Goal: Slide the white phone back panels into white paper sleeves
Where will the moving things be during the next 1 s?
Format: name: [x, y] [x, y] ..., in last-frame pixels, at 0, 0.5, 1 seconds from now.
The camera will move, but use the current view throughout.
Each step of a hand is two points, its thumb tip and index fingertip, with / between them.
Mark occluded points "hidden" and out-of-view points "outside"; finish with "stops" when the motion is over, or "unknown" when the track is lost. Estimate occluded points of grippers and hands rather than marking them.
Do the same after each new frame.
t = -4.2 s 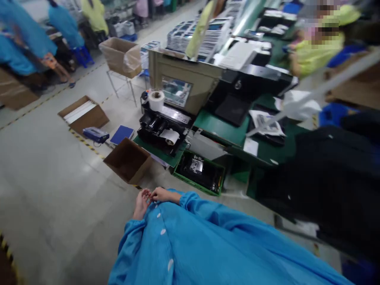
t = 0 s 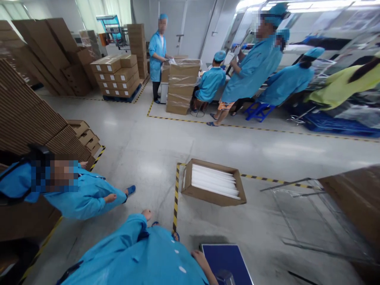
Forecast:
right hand: [186, 252]/[191, 259] [183, 242]/[189, 248] [181, 228]/[176, 228]

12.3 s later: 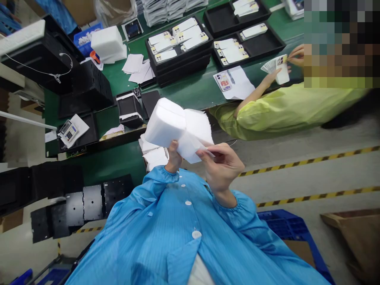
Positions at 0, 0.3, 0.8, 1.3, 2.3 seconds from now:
stack of white paper sleeves: [177, 131] [174, 132] [161, 135] [162, 133] [167, 144]
right hand: [197, 148]/[203, 148] [199, 150]/[202, 150] [178, 146]/[182, 142] [179, 141]/[182, 125] [174, 144]/[169, 141]

